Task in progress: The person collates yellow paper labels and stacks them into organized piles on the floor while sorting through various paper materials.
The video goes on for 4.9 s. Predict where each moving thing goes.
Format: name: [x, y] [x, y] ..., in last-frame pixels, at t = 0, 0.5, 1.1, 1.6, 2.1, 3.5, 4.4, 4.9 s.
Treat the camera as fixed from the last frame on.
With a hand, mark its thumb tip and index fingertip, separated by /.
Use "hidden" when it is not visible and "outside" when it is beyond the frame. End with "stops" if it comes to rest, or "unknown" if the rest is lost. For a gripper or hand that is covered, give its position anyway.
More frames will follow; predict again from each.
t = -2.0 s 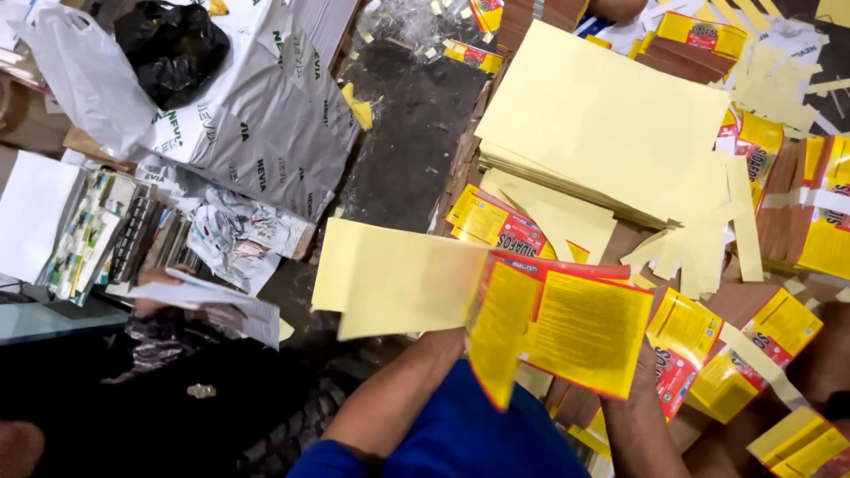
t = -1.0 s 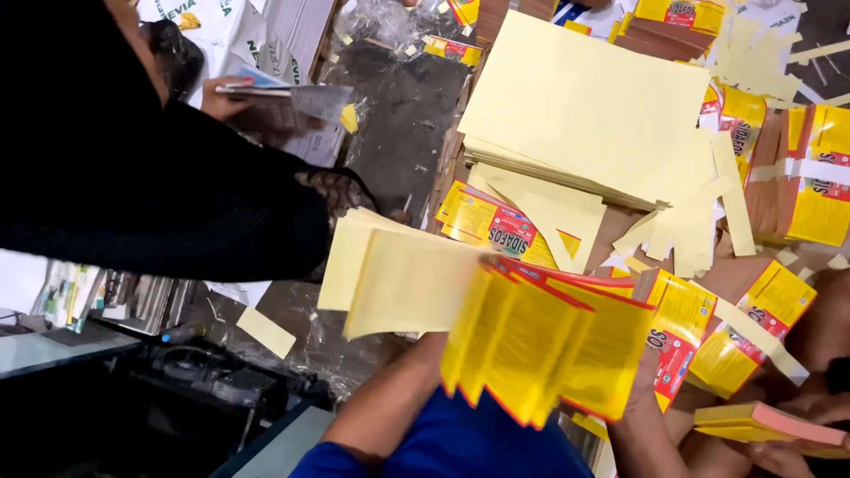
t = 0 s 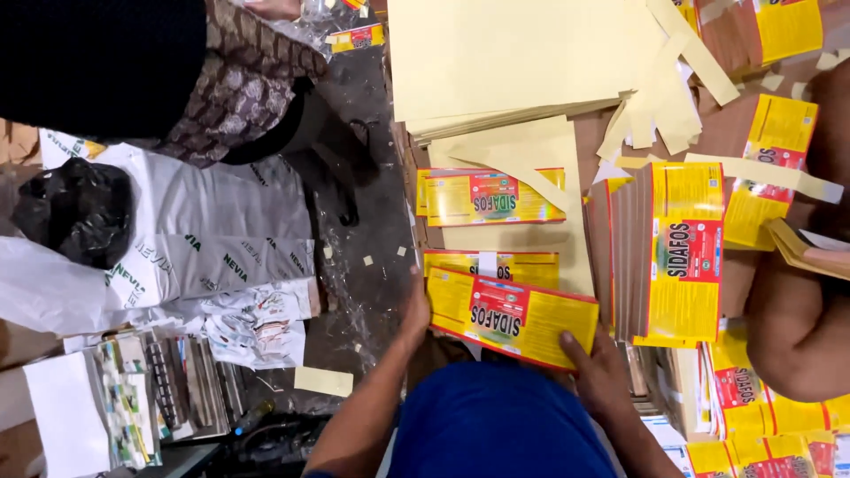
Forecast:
stack of yellow SIDAFOS labels: [509, 317] [563, 382] [602, 398] [598, 415] [493, 317] [476, 272] stops
pale yellow paper strip: [518, 173] [537, 180] [544, 236] [490, 258] [477, 234] stops
left hand: [418, 271]/[440, 284] [498, 182]/[520, 158] [512, 244]/[542, 236] [477, 301]/[511, 280] [398, 283]/[429, 287] [439, 314]/[445, 241] [451, 310]/[424, 235] [410, 250]/[428, 256]
right hand: [559, 337]/[555, 324] [617, 438]/[620, 418] [645, 454]/[648, 436] [651, 465]/[654, 442] [560, 333]/[555, 315] [524, 315]/[536, 241] [530, 320]/[537, 239] [548, 296]/[545, 268]

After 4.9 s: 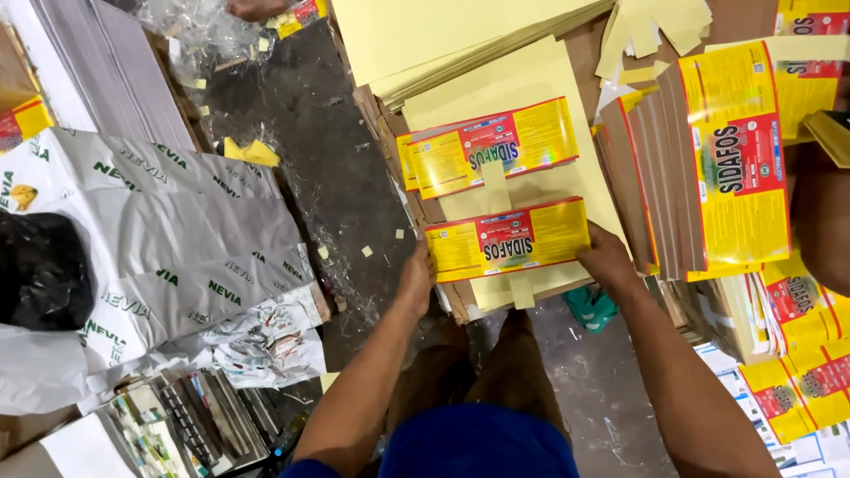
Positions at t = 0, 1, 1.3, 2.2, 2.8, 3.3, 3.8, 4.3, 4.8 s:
stack of yellow SIDAFOS labels: [506, 239] [525, 229] stops
pale yellow paper strip: [497, 193] [527, 191] [536, 203] [529, 217] [532, 198] [529, 190] [539, 190] [531, 192] [530, 195]
left hand: [423, 236]/[443, 238] [501, 196]/[490, 201] [505, 192]/[495, 185] [501, 204]/[501, 180] [503, 264]/[498, 260] stops
right hand: [584, 250]/[574, 221] [520, 278]/[522, 273] [526, 292]/[532, 278] [524, 293]/[525, 286] [510, 266]/[510, 258] [507, 268]/[505, 266] stops

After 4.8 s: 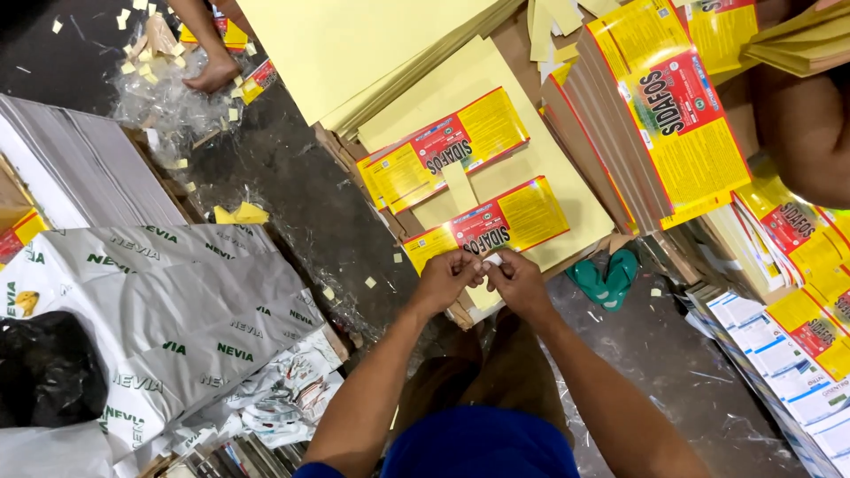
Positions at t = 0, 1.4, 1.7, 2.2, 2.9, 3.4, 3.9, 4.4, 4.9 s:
pale yellow paper strip: [462, 193] [465, 192] [466, 192] [465, 193] [471, 186] [468, 190] [486, 213] [469, 192] [469, 192]
left hand: [478, 265]/[481, 265] [483, 271]/[482, 269] [483, 263]/[480, 262] [483, 258]/[482, 259] [489, 265]/[485, 243] [468, 198]/[456, 191] [473, 220]/[474, 210] [425, 259]/[433, 257] [439, 252]/[431, 253]
right hand: [484, 268]/[485, 265] [498, 276]/[499, 273] [510, 308]/[509, 299] [512, 281]/[499, 257] [511, 265]/[508, 258] [516, 280]/[511, 272] [525, 281]/[502, 256] [561, 209]/[562, 192] [559, 213]/[556, 199]

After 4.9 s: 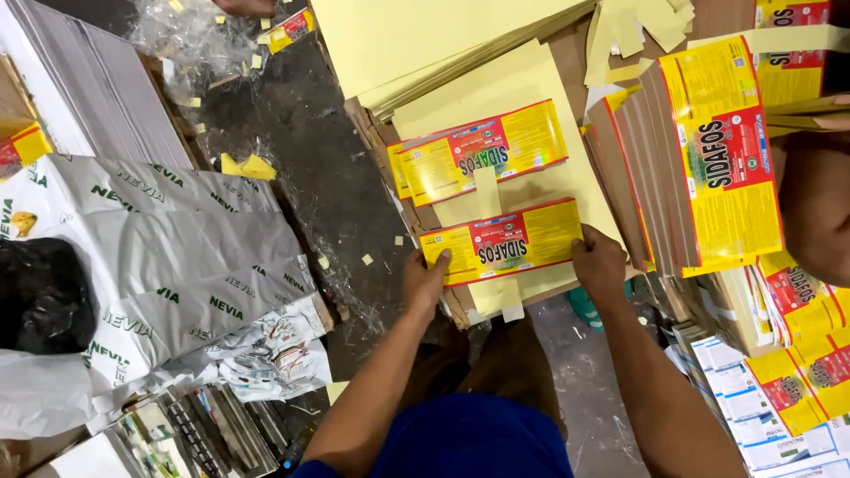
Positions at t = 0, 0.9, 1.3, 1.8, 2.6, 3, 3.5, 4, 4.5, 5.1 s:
pale yellow paper strip: [487, 197] [493, 207] [498, 230] [497, 231] [500, 241] stops
left hand: [447, 252]/[437, 250] [478, 267]/[478, 247] [486, 282]/[483, 254] [487, 282]/[491, 237] [486, 284]/[489, 249] [489, 283]/[500, 249] [494, 271]/[492, 259] [493, 260]/[486, 247] [497, 239]/[481, 225] [527, 253]/[497, 197]
right hand: [574, 240]/[575, 225] [498, 203]/[488, 193] [511, 251]/[499, 246] [513, 263]/[499, 257] [521, 290]/[510, 279] [518, 275]/[506, 262] [509, 262]/[509, 254] [505, 258]/[513, 245] [507, 243]/[528, 227] [545, 122]/[550, 110]

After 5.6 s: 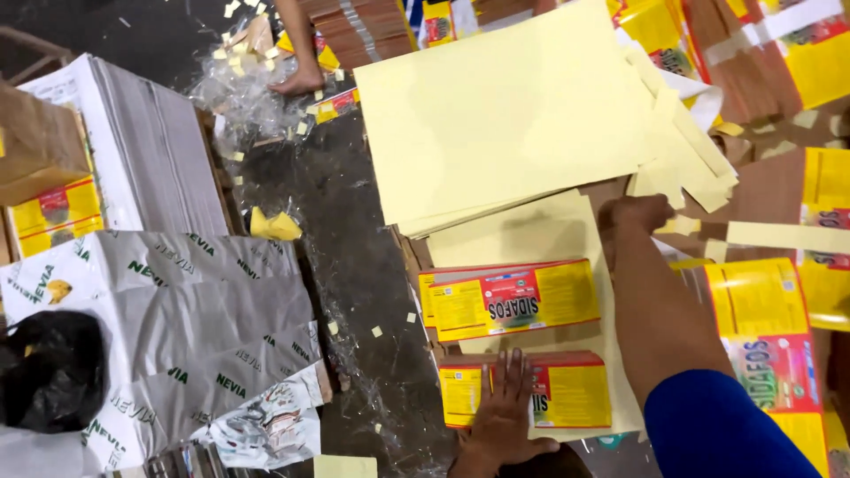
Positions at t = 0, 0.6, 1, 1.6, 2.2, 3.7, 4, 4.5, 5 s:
stack of yellow SIDAFOS labels: [511, 299] [511, 299] [511, 299] [511, 299] [511, 299] [505, 283] [508, 289] [554, 329] [504, 414]
pale yellow paper strip: hidden [671, 141] [659, 154] [721, 126] [550, 390] [563, 419] stops
left hand: [556, 450]/[526, 362] [523, 374]/[523, 352] [523, 347]/[522, 337] [518, 358]/[517, 347] [515, 403]/[513, 357] [440, 303]/[428, 312] [459, 305]/[453, 297] [520, 364]/[513, 343] [415, 434]/[412, 404]
right hand: [627, 198]/[653, 202] [627, 198]/[649, 201] [604, 198]/[632, 205] [636, 157]/[650, 164] [557, 398]/[558, 387] [584, 299]/[587, 291] [583, 300]/[585, 293] [596, 312]/[614, 274] [595, 414]/[601, 362]

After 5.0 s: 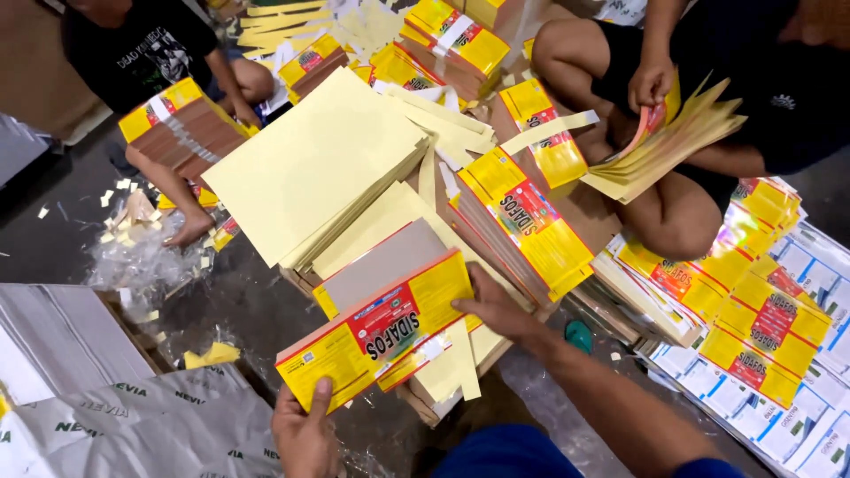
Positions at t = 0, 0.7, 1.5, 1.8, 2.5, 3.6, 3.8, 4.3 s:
stack of yellow SIDAFOS labels: [380, 329] [440, 458] outside outside outside outside outside outside
left hand: [324, 379]/[317, 362] outside outside outside outside outside outside outside
right hand: [453, 306]/[446, 273] [508, 362]/[490, 359] [422, 418]/[422, 390] outside/[331, 416] [422, 448]/[391, 425] [473, 414]/[461, 391] [499, 423]/[489, 395] unknown

